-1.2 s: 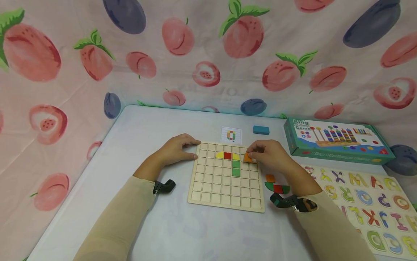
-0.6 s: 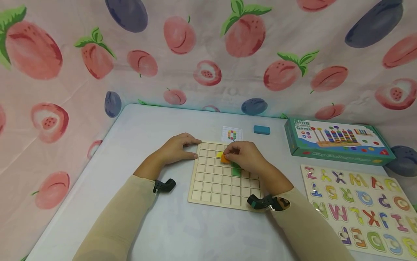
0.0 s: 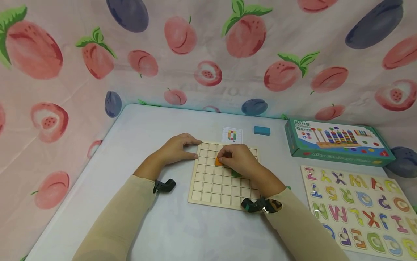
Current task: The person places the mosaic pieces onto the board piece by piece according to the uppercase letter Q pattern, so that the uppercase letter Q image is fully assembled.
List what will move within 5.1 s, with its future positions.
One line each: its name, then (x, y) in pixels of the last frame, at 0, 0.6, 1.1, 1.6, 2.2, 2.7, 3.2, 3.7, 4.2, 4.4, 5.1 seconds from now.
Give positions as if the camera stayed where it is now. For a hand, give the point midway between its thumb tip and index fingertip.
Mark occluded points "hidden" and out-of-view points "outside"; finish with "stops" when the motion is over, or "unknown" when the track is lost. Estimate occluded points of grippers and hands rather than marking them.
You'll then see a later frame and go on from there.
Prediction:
orange square tile: (271, 179) (271, 179) (271, 179) (271, 179) (271, 178) (272, 177) (272, 177) (268, 172) (249, 167) (240, 165) (221, 169)
right hand: (219, 159) (220, 161) (229, 158) (247, 159) (268, 175) (270, 176) (271, 173) (268, 168) (249, 162) (240, 161) (220, 165)

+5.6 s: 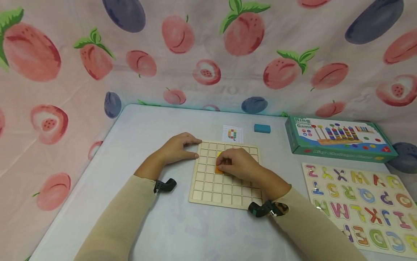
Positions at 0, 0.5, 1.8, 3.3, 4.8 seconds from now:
green quarter-circle tile: hidden hidden hidden (268, 178) (238, 174)
right hand: (218, 166) (219, 168) (253, 173) (265, 176) (237, 171)

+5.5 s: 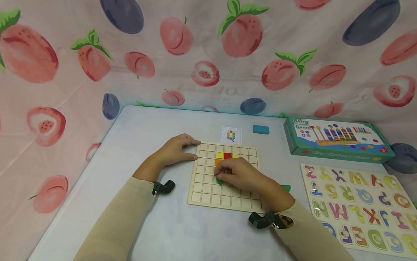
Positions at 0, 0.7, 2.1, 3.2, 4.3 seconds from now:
red square tile: (279, 189) (279, 189) hidden (279, 188) (272, 183)
right hand: (217, 176) (216, 177) (240, 172) (274, 186) (270, 177)

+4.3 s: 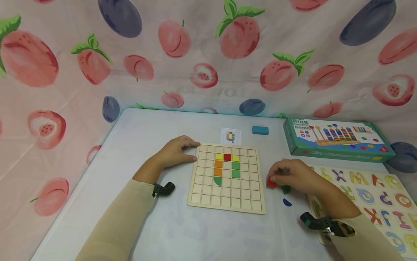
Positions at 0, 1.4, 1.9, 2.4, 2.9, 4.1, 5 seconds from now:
red square tile: (271, 183) (228, 179) stops
right hand: (270, 178) (227, 175) (225, 180) (223, 182) (231, 174) (269, 186) (284, 188)

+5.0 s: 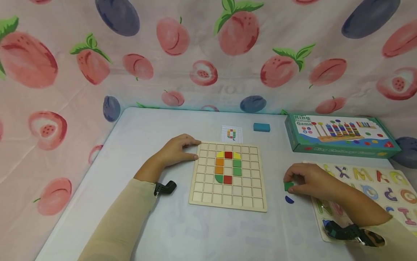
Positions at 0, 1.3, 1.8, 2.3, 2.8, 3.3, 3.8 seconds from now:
green quarter-circle tile: (289, 186) (243, 179) (235, 181) stops
right hand: (285, 186) (245, 177) (236, 179) (234, 180) (239, 180) (260, 186) (280, 195)

